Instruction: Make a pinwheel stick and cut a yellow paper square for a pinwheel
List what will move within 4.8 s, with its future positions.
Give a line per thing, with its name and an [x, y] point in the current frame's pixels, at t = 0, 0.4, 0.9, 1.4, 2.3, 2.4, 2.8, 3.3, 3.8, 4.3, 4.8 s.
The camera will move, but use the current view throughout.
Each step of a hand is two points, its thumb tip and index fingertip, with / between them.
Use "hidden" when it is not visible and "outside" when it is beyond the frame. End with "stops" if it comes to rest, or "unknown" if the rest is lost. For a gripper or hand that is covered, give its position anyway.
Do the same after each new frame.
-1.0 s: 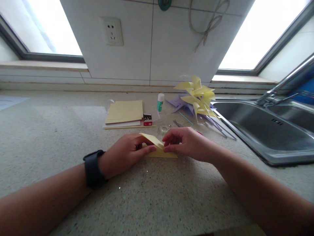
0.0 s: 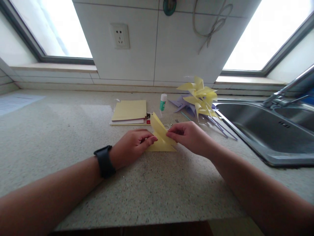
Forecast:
yellow paper square with diagonal cuts: [161, 136] [162, 129] [158, 126] [163, 125] [163, 135] [162, 135] [159, 139] [157, 130] [160, 131] [159, 131] [161, 128]
left hand: [157, 140]/[155, 145] [164, 137]/[159, 132] [165, 139]/[166, 135] [151, 124]/[155, 125] [147, 124]/[147, 123] [147, 125]/[147, 122] [148, 132]/[148, 127] [144, 123]/[142, 121] [149, 134]/[146, 123] [147, 133]/[145, 122] [147, 132]/[144, 122]
right hand: [166, 135]/[167, 138] [164, 137]/[169, 137] [169, 138]/[170, 138] [179, 118]/[178, 122] unknown

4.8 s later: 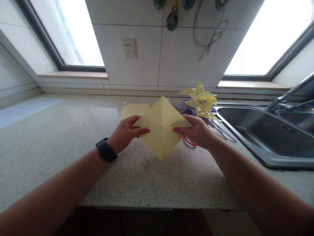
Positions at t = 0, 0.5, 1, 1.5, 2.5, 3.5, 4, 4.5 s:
yellow paper square with diagonal cuts: [162, 128] [162, 126] [162, 126] [162, 124] [162, 124] [161, 134] [159, 149] [160, 152]
left hand: [150, 130]/[148, 123] [148, 126]/[148, 125] [147, 125]/[147, 126] [145, 121]/[146, 124] [144, 119]/[145, 125] [146, 127]/[148, 126] [151, 134]/[153, 134] [151, 135]/[152, 136]
right hand: [172, 129]/[171, 122] [174, 127]/[171, 123] [175, 126]/[172, 122] [176, 123]/[173, 122] [176, 123]/[172, 121] [174, 127]/[173, 122] [170, 135]/[169, 133] [169, 134]/[170, 133]

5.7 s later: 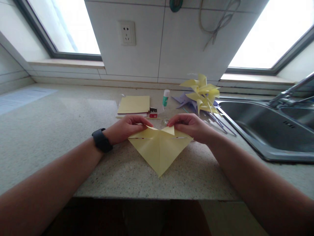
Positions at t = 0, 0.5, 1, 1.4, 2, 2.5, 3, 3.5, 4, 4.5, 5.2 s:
yellow paper square with diagonal cuts: [160, 144] [157, 149] [148, 153] [151, 154] [140, 168] [134, 173] [128, 201] [123, 213] [127, 211] [127, 213] [125, 213]
left hand: [149, 128]/[152, 128] [147, 131]/[152, 124] [137, 118]/[139, 117] [140, 173]/[146, 155] [134, 211]/[143, 191] [119, 235]/outside outside/[138, 235] outside outside outside outside
right hand: [172, 128]/[169, 127] [170, 130]/[165, 124] [173, 147]/[168, 147] [175, 161]/[171, 157] [165, 196]/[157, 188] [150, 226]/[141, 221] outside outside outside outside outside

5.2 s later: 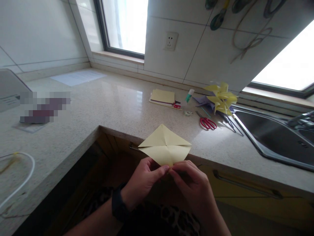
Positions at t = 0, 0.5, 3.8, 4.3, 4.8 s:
yellow paper square with diagonal cuts: [165, 145] [173, 142] [184, 131] [184, 131] [183, 134]
left hand: [172, 166]/[172, 160] [172, 167]/[172, 166] unknown
right hand: [173, 172]/[173, 173] [180, 164]/[180, 165] [186, 147]/[185, 149] [186, 147]/[185, 149] [189, 154]/[187, 155]

